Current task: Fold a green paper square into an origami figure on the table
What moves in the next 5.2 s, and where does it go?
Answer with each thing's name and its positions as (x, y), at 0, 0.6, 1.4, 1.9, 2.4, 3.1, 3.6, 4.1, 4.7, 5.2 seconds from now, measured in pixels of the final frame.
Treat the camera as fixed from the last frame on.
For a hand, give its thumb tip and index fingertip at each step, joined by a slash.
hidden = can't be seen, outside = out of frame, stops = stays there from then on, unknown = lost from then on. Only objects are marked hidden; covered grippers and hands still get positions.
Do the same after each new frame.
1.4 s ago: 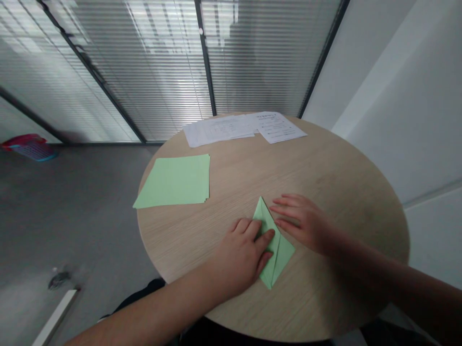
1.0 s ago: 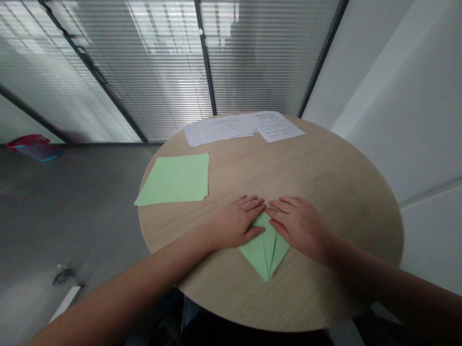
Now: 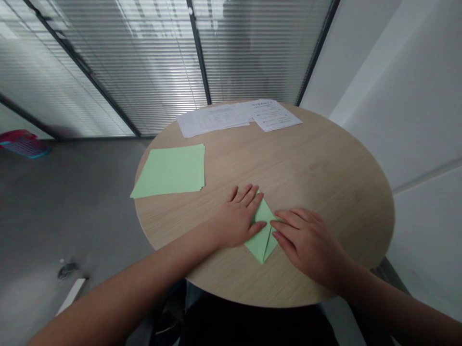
folded green origami paper: (262, 231) (265, 230) (263, 228) (263, 228) (261, 227) (259, 227) (256, 224) (260, 220) (267, 182) (261, 197)
left hand: (264, 223)/(262, 195) (265, 224)/(263, 196) (257, 242)/(260, 220) (258, 244)/(258, 224) (259, 270)/(266, 252) (262, 291)/(272, 259) (270, 297)/(275, 257) (245, 211)/(241, 195) (256, 177)/(254, 181) (244, 185)/(250, 183)
right hand: (276, 232)/(269, 226) (268, 271)/(265, 274) (277, 234)/(266, 232) (263, 218)/(250, 205) (260, 223)/(248, 202) (257, 231)/(247, 202) (260, 218)/(257, 189) (263, 210)/(268, 209) (271, 176)/(273, 180) (260, 209)/(265, 207)

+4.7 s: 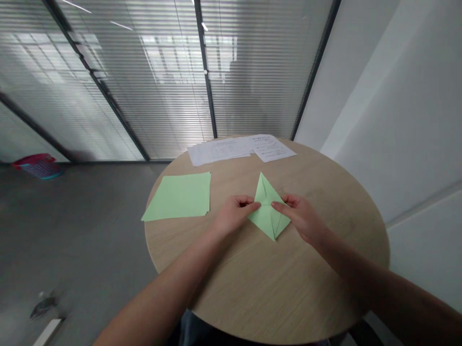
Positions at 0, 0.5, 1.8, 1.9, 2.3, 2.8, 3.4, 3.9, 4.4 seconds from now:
folded green origami paper: (269, 209) (263, 223) (268, 243) (268, 243) (266, 246) (264, 248) (265, 252) (266, 249) (268, 248)
left hand: (258, 204)/(256, 207) (248, 211)/(253, 209) (256, 237)/(257, 235) (256, 237)/(257, 236) (255, 232)/(259, 230) (255, 230)/(258, 233) (259, 237)/(261, 239) (261, 236)/(264, 235) (263, 237)/(263, 233)
right hand: (272, 203)/(274, 207) (262, 235)/(268, 233) (270, 222)/(269, 217) (271, 222)/(270, 219) (271, 232)/(267, 232) (269, 239)/(267, 245) (269, 244)/(265, 248) (272, 237)/(266, 236) (277, 235)/(266, 236)

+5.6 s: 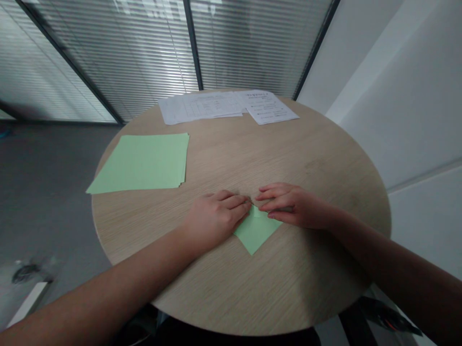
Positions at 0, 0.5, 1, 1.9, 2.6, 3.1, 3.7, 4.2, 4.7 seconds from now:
folded green origami paper: (253, 227) (252, 227) (252, 226) (248, 226) (245, 219) (241, 222) (238, 208) stops
left hand: (247, 215)/(251, 209) (247, 222)/(253, 220) (245, 223)/(255, 221) (238, 211)/(241, 203) (242, 200)/(240, 207) (252, 204)/(257, 193) (240, 237)/(245, 231) (244, 260)/(251, 239) (244, 259)/(254, 240)
right hand: (269, 214)/(257, 213) (277, 217)/(266, 222) (288, 220)/(279, 227) (260, 215)/(257, 208) (251, 207)/(257, 211) (258, 224)/(260, 228) (259, 221)/(252, 221) (251, 207)/(251, 205) (248, 205)/(254, 206)

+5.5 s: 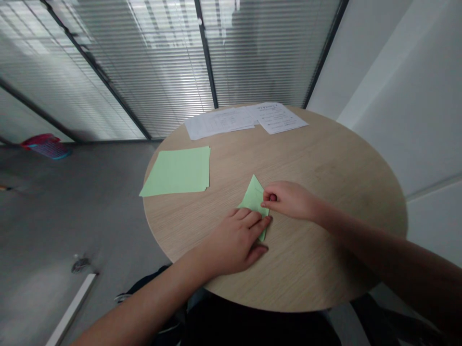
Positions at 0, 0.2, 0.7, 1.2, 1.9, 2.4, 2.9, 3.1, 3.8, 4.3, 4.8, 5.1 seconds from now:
folded green origami paper: (254, 205) (253, 204) (254, 204) (255, 204) (254, 207) (257, 212) (259, 215) (259, 215) (258, 208) (259, 211) stops
left hand: (266, 251)/(272, 223) (267, 250)/(271, 222) (267, 250)/(270, 226) (267, 250)/(269, 231) (268, 275)/(268, 243) (236, 218)/(249, 212) (252, 220)/(255, 222) (247, 219)/(257, 219) (256, 220)/(254, 224) (255, 235)/(262, 225) stops
right hand: (262, 204)/(268, 206) (262, 205)/(268, 206) (263, 203)/(260, 193) (271, 195)/(260, 172) (266, 203)/(258, 176) (266, 205)/(263, 207) (275, 227)/(263, 223) (269, 236)/(264, 227) (265, 225)/(269, 226) (269, 217)/(271, 222) (271, 216)/(276, 223) (271, 215)/(275, 223)

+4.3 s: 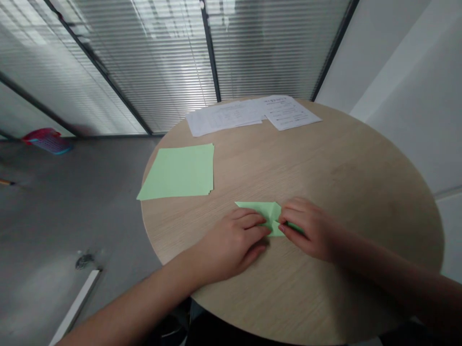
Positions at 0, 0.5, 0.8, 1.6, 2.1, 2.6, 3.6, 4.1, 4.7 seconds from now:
folded green origami paper: (270, 218) (271, 219) (271, 219) (272, 217) (273, 216) (278, 218) stops
right hand: (282, 225)/(284, 230) (284, 224)/(288, 232) (283, 222)/(288, 231) (286, 222)/(277, 214) (281, 224)/(275, 217) (304, 230)/(299, 230) (311, 237)/(293, 235) (321, 238)/(308, 237) (318, 244)/(302, 238)

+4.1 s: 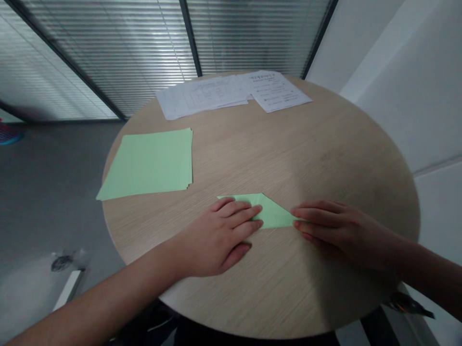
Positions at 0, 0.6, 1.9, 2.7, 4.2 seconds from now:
folded green origami paper: (264, 211) (266, 212) (259, 211) (267, 214) (272, 224)
left hand: (250, 247)/(262, 228) (248, 246)/(261, 227) (251, 229)/(253, 213) (257, 246)/(259, 219) (267, 292)/(280, 266)
right hand: (308, 231)/(295, 230) (305, 238)/(289, 232) (280, 260)/(265, 247) (275, 231)/(270, 233) (254, 208)/(260, 206)

